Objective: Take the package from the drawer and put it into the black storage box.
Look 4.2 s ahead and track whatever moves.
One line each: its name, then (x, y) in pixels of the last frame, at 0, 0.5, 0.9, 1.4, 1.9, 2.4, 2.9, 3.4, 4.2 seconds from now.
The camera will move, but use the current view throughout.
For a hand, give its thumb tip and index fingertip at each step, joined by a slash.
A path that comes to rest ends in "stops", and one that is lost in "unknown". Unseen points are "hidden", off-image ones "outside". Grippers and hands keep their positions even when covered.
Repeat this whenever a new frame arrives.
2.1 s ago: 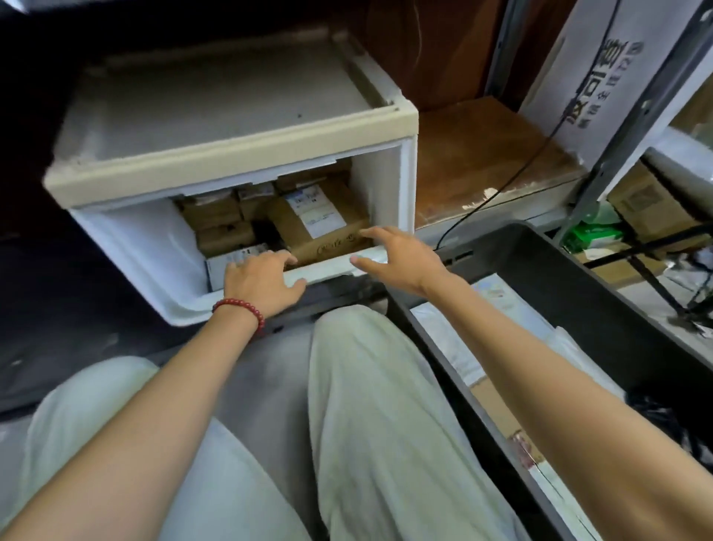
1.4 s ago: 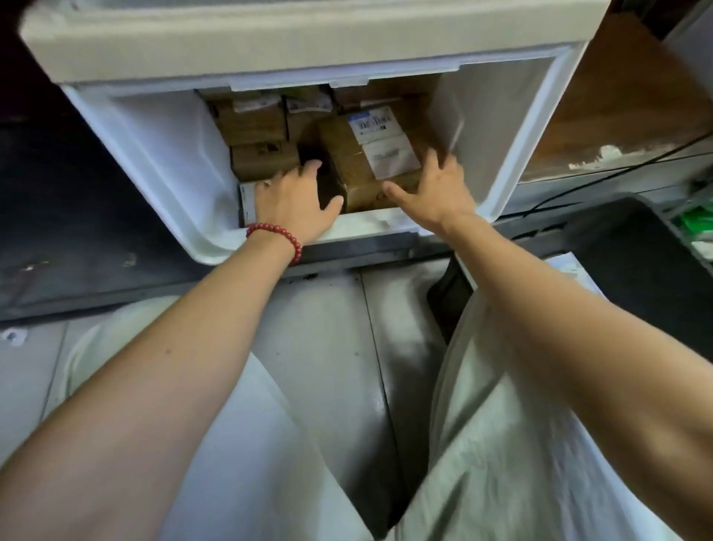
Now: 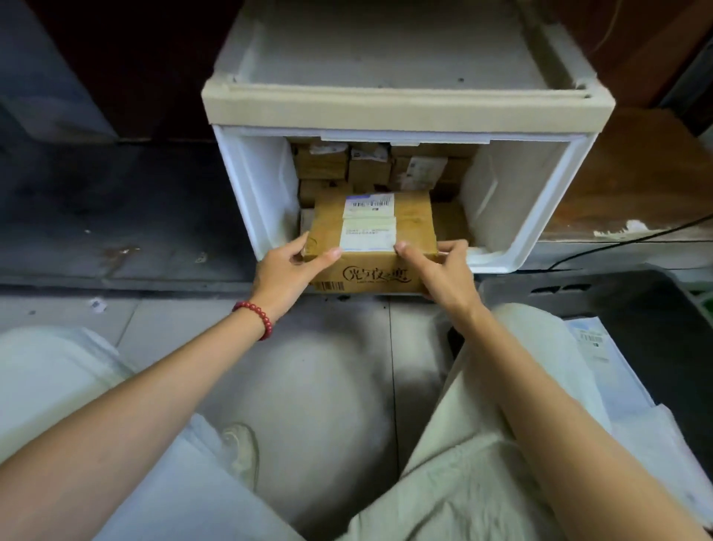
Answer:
wide taped cardboard box with decorative lettering: (371, 236) (338, 263) (355, 243) (349, 250) (361, 231) (384, 252) (662, 245) outside (707, 451)
left hand: (338, 251)/(327, 227) (288, 287)/(270, 245) (310, 286)/(283, 231) (333, 302)/(308, 254) (320, 257)/(293, 215) (339, 250)/(330, 215) (633, 226)/(572, 176) outside outside/(670, 387)
right hand: (401, 242)/(432, 244) (376, 274)/(379, 267) (374, 296)/(402, 257) (375, 310)/(410, 232) (409, 248)/(421, 244) (435, 224)/(431, 227) outside outside outside/(712, 511)

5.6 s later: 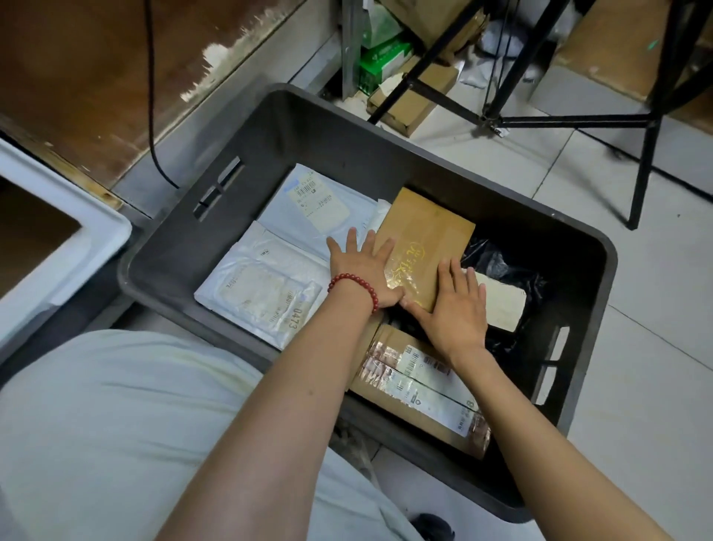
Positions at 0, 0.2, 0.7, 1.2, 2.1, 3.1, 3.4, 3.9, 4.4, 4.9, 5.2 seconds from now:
small cardboard box with large white shipping label: outside outside outside outside outside outside outside outside outside outside (175, 148)
left hand: (402, 285)/(391, 232) (377, 270)/(360, 230) (121, 277)/(66, 236) outside outside outside outside outside outside outside (46, 217)/outside
right hand: (405, 291)/(448, 255) (421, 270)/(445, 249) (175, 254)/(201, 197) outside outside outside outside outside outside outside (146, 185)/(180, 122)

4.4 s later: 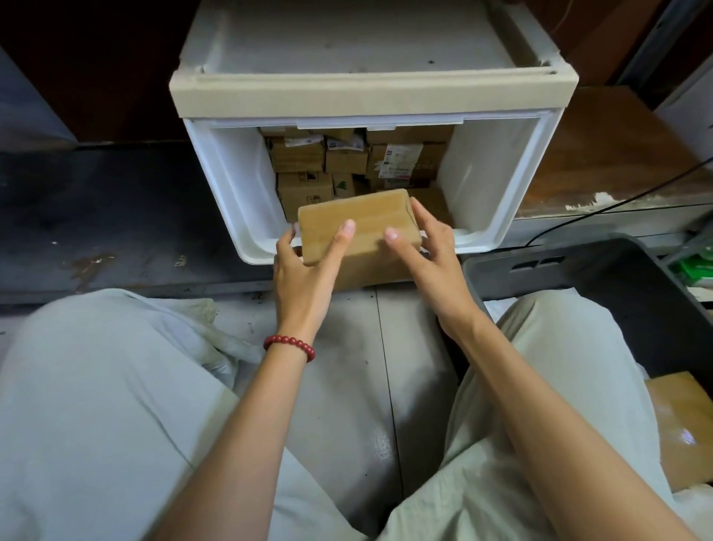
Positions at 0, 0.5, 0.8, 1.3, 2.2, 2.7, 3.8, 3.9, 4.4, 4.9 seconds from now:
small cardboard box with large white shipping label: (359, 236) (469, 200) (612, 231) (686, 366) outside outside outside outside outside outside
left hand: (350, 222)/(300, 222) (454, 220)/(412, 167) (592, 229)/(569, 170) (676, 371)/(657, 316) outside (685, 537)/outside outside outside outside/(707, 507) (673, 466)/(673, 427)
right hand: (388, 232)/(409, 197) (502, 204)/(518, 176) (631, 245)/(662, 230) outside outside outside outside outside outside (707, 499)/outside

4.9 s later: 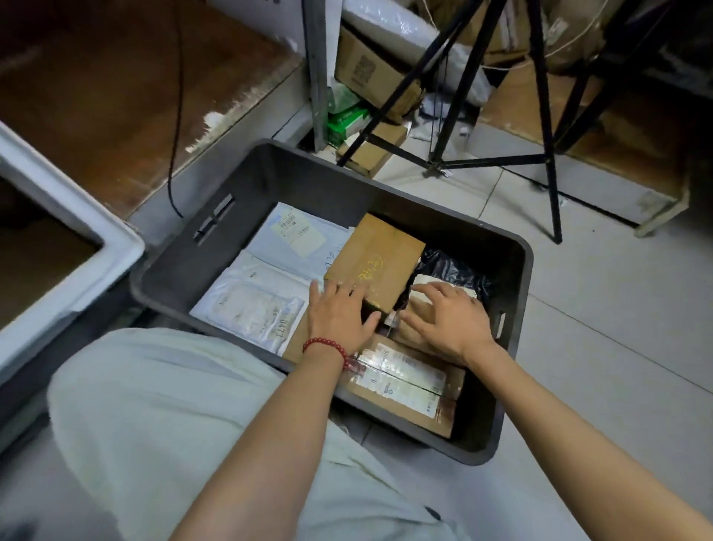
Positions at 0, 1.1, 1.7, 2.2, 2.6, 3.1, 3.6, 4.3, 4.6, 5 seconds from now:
small cardboard box with scribbled label: (39, 262) (39, 262) (28, 269) outside outside outside outside outside outside outside
left hand: (378, 305)/(367, 275) outside outside outside outside outside outside outside outside (0, 396)/outside
right hand: (401, 309)/(412, 283) outside (16, 291)/(67, 243) (4, 305)/(61, 278) outside/(45, 291) outside outside outside outside (9, 329)/outside

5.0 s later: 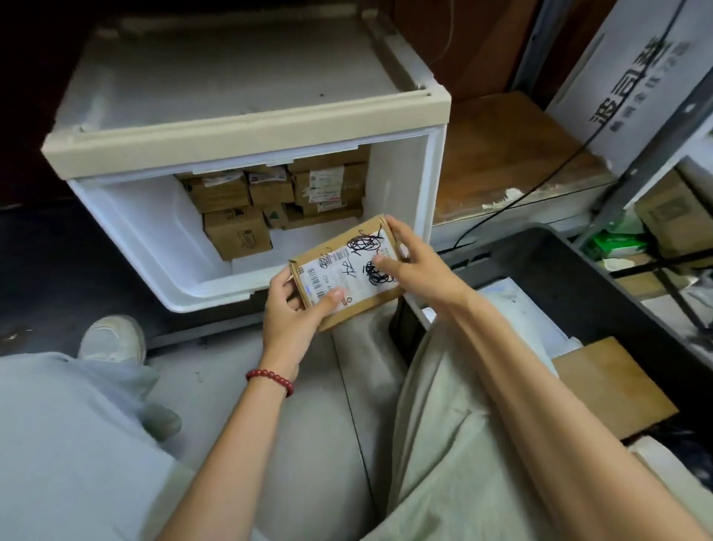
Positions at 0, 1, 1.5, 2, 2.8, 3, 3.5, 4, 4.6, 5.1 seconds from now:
small cardboard box with scribbled label: (349, 272) (518, 302) (489, 348) (486, 351) (475, 371) hidden hidden hidden hidden hidden
left hand: (343, 294)/(304, 265) (506, 325)/(479, 273) (478, 367)/(462, 327) (477, 348)/(454, 324) (318, 277)/(296, 248) (259, 277)/(234, 239) (224, 284)/(190, 241) (249, 258)/(226, 227) (249, 241)/(222, 211) (241, 242)/(218, 224)
right hand: (373, 260)/(372, 228) (529, 304)/(541, 283) (495, 340)/(492, 320) (492, 341)/(492, 322) (363, 248)/(380, 218) (317, 243)/(332, 212) (273, 284)/(292, 241) (282, 252)/(292, 227) (252, 243)/(267, 217) (261, 239)/(270, 217)

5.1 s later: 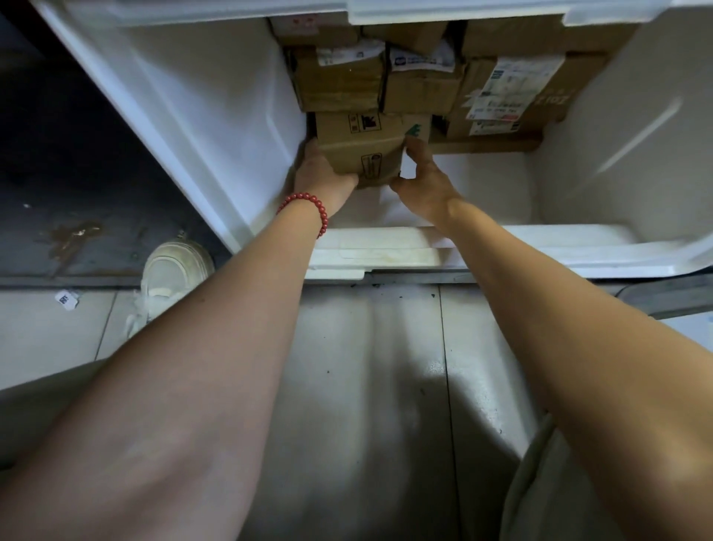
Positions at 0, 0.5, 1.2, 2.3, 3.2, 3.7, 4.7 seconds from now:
cardboard box with handling symbols and blue logo: (359, 148) (363, 161) (434, 190) (508, 274) (494, 294) (441, 326) outside
left hand: (357, 172)/(326, 136) (378, 184)/(330, 142) (443, 239)/(356, 125) (463, 301)/(337, 214) (542, 480)/(385, 277) (472, 423)/(328, 290) unknown
right hand: (387, 174)/(404, 136) (396, 171)/(407, 148) (505, 216)/(539, 136) (639, 351)/(594, 307) (673, 350)/(542, 283) outside/(588, 277) unknown

